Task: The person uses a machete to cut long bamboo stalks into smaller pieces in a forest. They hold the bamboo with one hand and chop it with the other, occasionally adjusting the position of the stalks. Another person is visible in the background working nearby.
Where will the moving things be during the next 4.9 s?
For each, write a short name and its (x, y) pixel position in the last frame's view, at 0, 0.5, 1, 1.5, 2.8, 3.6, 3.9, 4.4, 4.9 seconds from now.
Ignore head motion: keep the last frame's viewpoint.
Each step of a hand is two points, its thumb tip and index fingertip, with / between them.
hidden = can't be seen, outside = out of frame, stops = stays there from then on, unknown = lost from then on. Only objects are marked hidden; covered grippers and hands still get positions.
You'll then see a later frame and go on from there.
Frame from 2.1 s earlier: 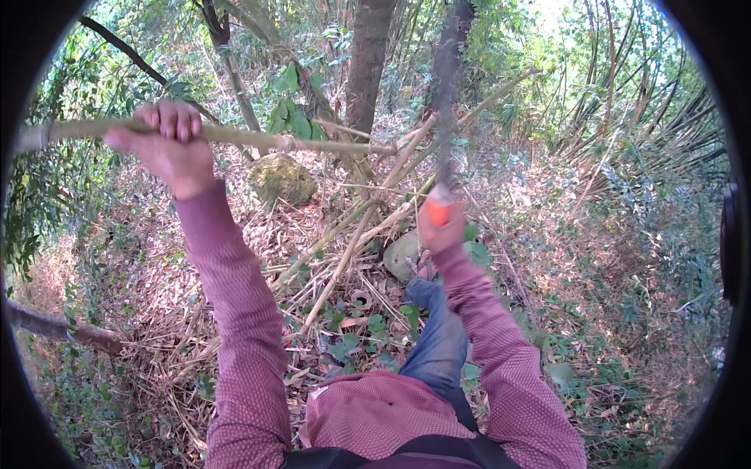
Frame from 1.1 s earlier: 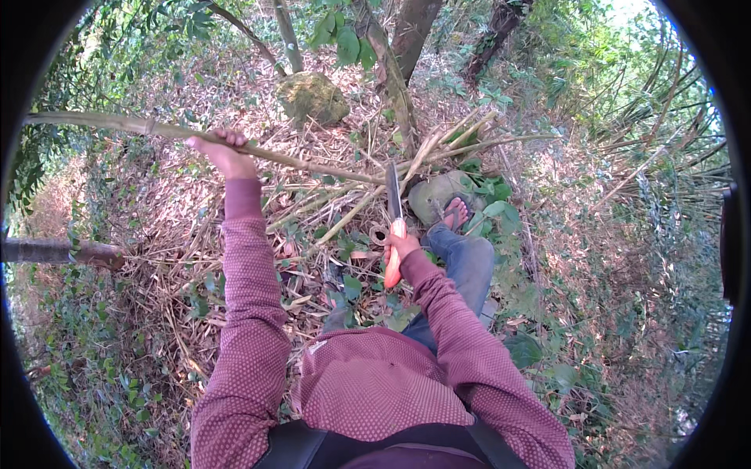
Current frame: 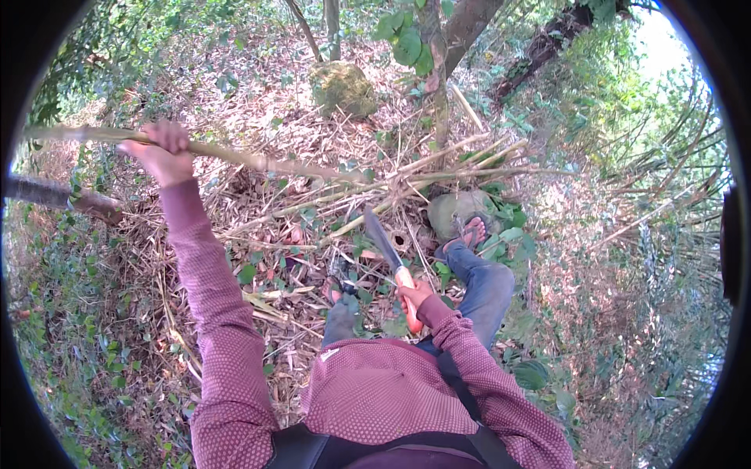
machete with orange handle: (393, 260) (406, 205) (150, 248) (266, 318) (223, 248) (207, 333) (216, 261) (272, 223) (218, 295)
thin green-tan bamboo stalk: (211, 150) (248, 270) (211, 331) (207, 361) (178, 406) (186, 377) (189, 374) hidden hidden
short bent bamboo piece: hidden hidden hidden hidden (297, 320) (285, 353) (252, 304) (296, 271) (317, 300)
left hand: (126, 152)/(161, 143) (243, 303)/(241, 308) (216, 328)/(210, 335) (223, 346)/(214, 349) (157, 436)/(159, 426) (170, 386)/(173, 378) (170, 372)/(177, 369) outside outside
right hand: (400, 293)/(402, 292) (414, 263)/(419, 249) (200, 291)/(188, 264) (309, 327)/(301, 308) (257, 300)/(259, 288) (251, 371)/(244, 362) (259, 317)/(253, 307) (294, 281)/(294, 271) (261, 325)/(261, 313)

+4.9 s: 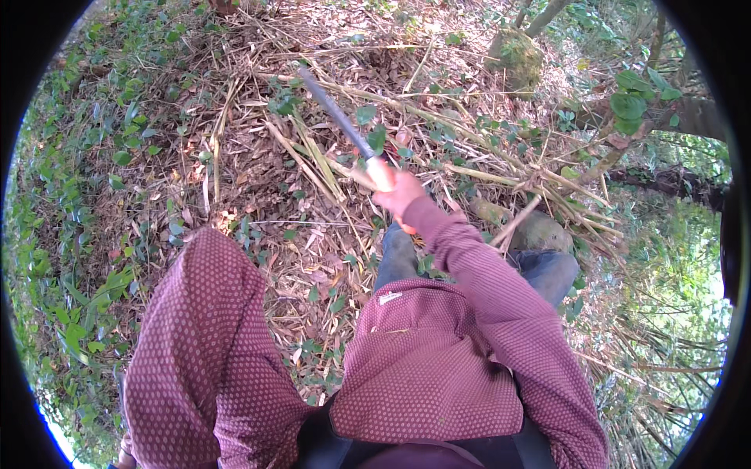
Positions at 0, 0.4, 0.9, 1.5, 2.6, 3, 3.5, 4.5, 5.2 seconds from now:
machete with orange handle: (352, 132) (384, 148) (481, 139) (564, 115) (556, 168) (514, 173) (543, 233) (407, 96) (626, 258)
short bent bamboo piece: (458, 218) (481, 238) (541, 266) (549, 215) (449, 88) (355, 94) (266, 180) hidden hidden
left hand: outside outside outside (493, 206)/(507, 184) (427, 46)/(450, 76) (278, 26)/(318, 38) (263, 143)/(255, 146) (278, 42)/(305, 16) (567, 128)/(565, 124)
right hand: (378, 197)/(382, 184) (413, 212)/(418, 195) (489, 211)/(494, 199) (534, 178)/(537, 155) (520, 240)/(528, 228) (488, 227)/(495, 218) (521, 269)/(526, 269) (414, 211)/(411, 183) (604, 261)/(604, 263)

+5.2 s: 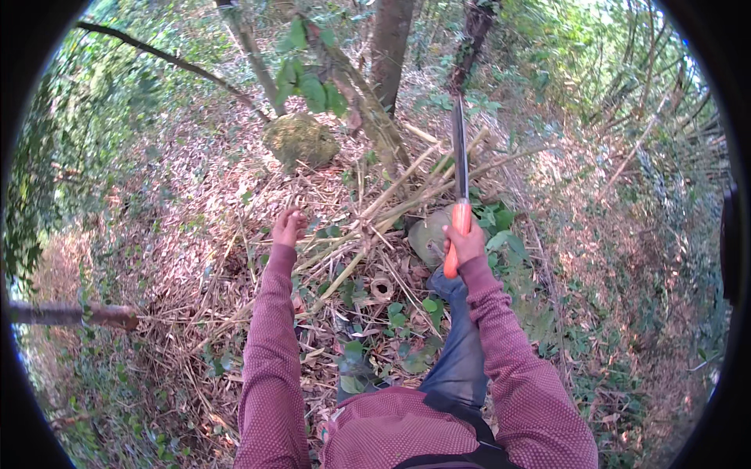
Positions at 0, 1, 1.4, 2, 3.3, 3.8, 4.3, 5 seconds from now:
machete with orange handle: (461, 188) (529, 181) (540, 180) (544, 202) hidden (690, 348) (274, 280) (307, 316)
long thick bamboo stalk: (393, 215) (393, 215) (407, 215) (407, 206) (358, 247) (374, 237) (386, 288) (344, 309)
left hand: (294, 213)/(296, 206) (437, 207)/(432, 190) (441, 208)/(436, 194) (457, 178)/(449, 180) (268, 302)/(283, 295) (312, 268)/(316, 264) (369, 293)/(372, 288) (396, 311)/(401, 304)
right hand: (446, 228)/(453, 223) (502, 216)/(510, 205) (511, 217)/(518, 207) (519, 207)/(522, 200) unknown

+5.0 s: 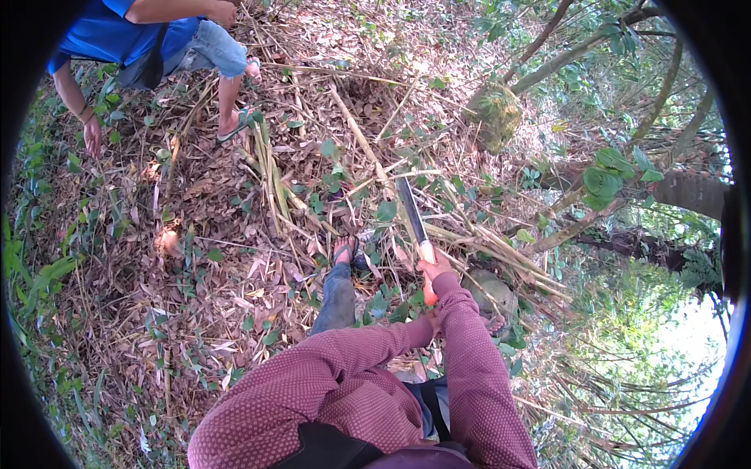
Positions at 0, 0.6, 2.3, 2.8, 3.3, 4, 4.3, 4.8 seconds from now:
machete with orange handle: (419, 231) (566, 276) hidden outside outside (479, 284) (519, 310) (590, 370)
long thick bamboo stalk: (417, 252) (520, 188) (399, 178) (366, 168) (369, 173) (425, 168) (450, 139) (479, 113)
left hand: (463, 316)/(464, 314) (300, 63)/(293, 59) (255, 99)/(270, 101) (208, 99)/(229, 91) (191, 97)/(211, 89) (246, 66)/(251, 82) outside/(298, 19) outside
right hand: (420, 264)/(424, 250) (552, 354)/(566, 329) unknown

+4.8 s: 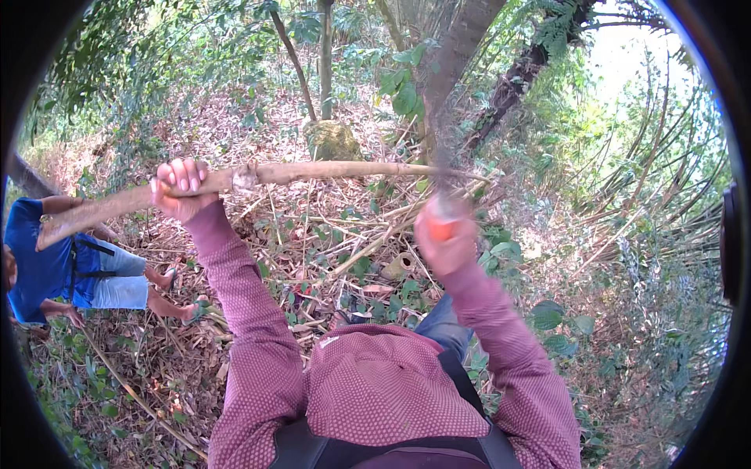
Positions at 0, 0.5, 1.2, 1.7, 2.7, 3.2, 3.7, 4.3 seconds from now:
machete with orange handle: (442, 176) (381, 278) (372, 280) (354, 246) (358, 287) (341, 170) (365, 290) (366, 272)
long thick bamboo stalk: (264, 175) (234, 268) (218, 287) (259, 289) (263, 296) (250, 293) (208, 286) (245, 296)
left hand: (158, 189)/(175, 184) (193, 259)/(202, 262) (189, 277)/(197, 276) (204, 288)/(211, 294) (209, 302)/(216, 308) (202, 302)/(208, 308) (207, 271)/(208, 275) (266, 304)/(260, 309)
right hand: (427, 227)/(435, 212) (385, 314)/(388, 302) (398, 317)/(395, 306) (388, 297)/(383, 281) (369, 315)/(371, 309) (362, 253)/(361, 234) (393, 320)/(394, 310) (389, 287)/(392, 274)

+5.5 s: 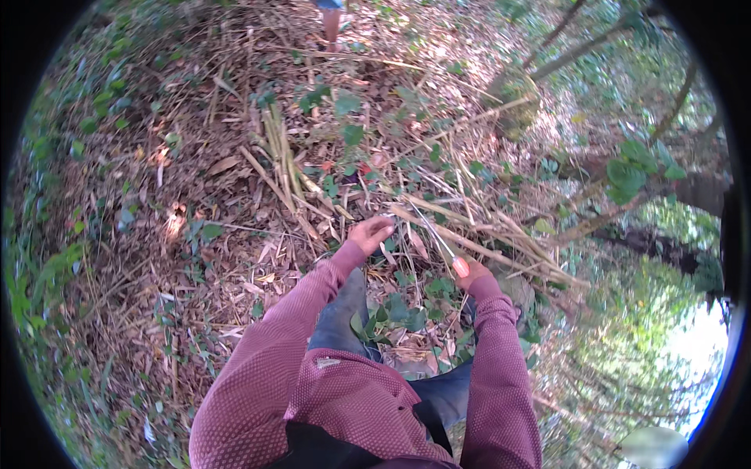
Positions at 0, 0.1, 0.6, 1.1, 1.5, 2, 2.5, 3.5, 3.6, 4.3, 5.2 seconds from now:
machete with orange handle: (440, 240) (448, 254) (439, 243) (434, 238) (435, 238) (512, 272) (596, 266) (613, 274) (616, 281) (673, 380) (668, 374)
tan bamboo length with side twig: (481, 249) (481, 249) (481, 249) (481, 249) (470, 242) (497, 223) (532, 298) (506, 153) (501, 149) (599, 107) (604, 121)
left hand: (389, 232)/(392, 226) (417, 257)/(433, 250) (598, 426)/(588, 417) (389, 219)/(385, 222) (400, 210)/(399, 211) (325, 157)/(328, 152) outside unknown
right hand: (458, 280)/(467, 268) (456, 281)/(465, 270) (452, 279)/(458, 279) (449, 280)/(453, 277) (449, 282)/(452, 275) (487, 335)/(497, 327) (531, 359)/(552, 345) (544, 369)/(568, 350) (543, 374)/(566, 357) (561, 437)/(580, 426) (574, 412)/(598, 399)

